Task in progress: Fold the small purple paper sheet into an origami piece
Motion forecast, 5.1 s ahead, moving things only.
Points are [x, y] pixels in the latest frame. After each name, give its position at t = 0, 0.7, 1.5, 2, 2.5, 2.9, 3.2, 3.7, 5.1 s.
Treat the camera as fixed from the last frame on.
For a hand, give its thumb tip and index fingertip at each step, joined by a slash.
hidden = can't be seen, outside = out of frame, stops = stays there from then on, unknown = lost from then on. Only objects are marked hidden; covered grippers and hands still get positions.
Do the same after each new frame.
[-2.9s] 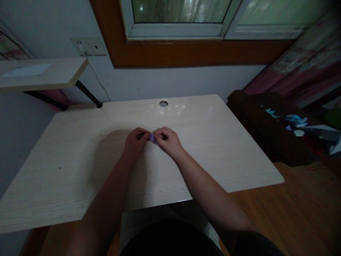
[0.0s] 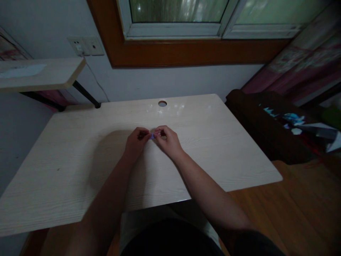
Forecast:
left hand: [150, 135]/[148, 132] [149, 134]/[149, 134] [149, 137]/[153, 136] [152, 137]/[150, 135] [151, 136]/[147, 130] [150, 136]/[147, 131] [149, 135]/[148, 134] [149, 134]/[146, 132] [145, 133]/[141, 127]
right hand: [156, 134]/[155, 132] [156, 135]/[156, 131] [159, 132]/[162, 128] [160, 129]/[161, 129] [155, 134]/[153, 132] [155, 135]/[152, 134] [154, 135]/[151, 134] [153, 136]/[150, 136] [152, 138]/[152, 135]

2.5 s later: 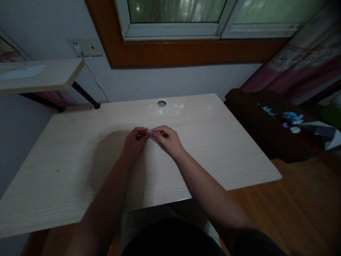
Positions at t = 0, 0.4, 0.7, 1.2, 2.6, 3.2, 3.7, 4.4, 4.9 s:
left hand: [150, 136]/[147, 130] [150, 136]/[146, 131] [149, 135]/[147, 134] [148, 134]/[146, 132] [144, 133]/[140, 127] [147, 137]/[145, 131] [148, 137]/[150, 134] stops

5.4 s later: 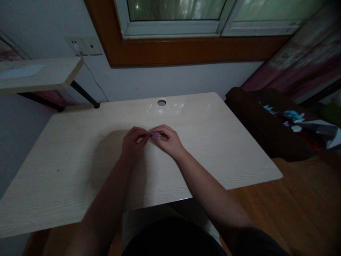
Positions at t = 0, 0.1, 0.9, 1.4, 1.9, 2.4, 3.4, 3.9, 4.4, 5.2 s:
small purple folded paper: [155, 135] [154, 135] [152, 137] [151, 138] [151, 138] [147, 137] [149, 134] [150, 135] stops

